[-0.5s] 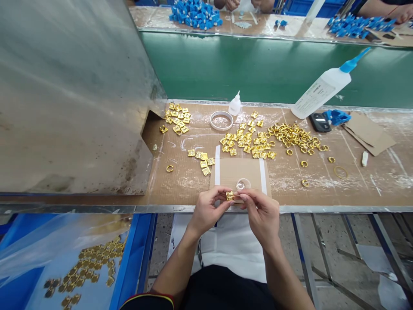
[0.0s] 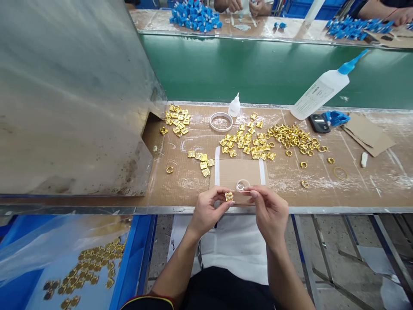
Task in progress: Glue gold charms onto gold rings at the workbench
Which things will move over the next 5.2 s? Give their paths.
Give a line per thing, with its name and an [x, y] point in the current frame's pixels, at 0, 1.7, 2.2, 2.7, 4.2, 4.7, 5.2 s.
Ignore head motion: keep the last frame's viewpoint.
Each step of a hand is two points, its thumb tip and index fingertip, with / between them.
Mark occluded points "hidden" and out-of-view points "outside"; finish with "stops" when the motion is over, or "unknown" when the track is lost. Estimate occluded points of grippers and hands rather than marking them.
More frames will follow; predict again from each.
square gold charm: [229, 196] [75, 305] outside outside [242, 205] [236, 202] [230, 203]
gold ring: hidden hidden hidden hidden [247, 201] [238, 198] [232, 200]
left hand: [233, 202]/[232, 194] outside/[90, 284] outside/[95, 296] outside/[75, 309] [249, 215]/[245, 194] [243, 209]/[241, 192] [238, 209]/[235, 193]

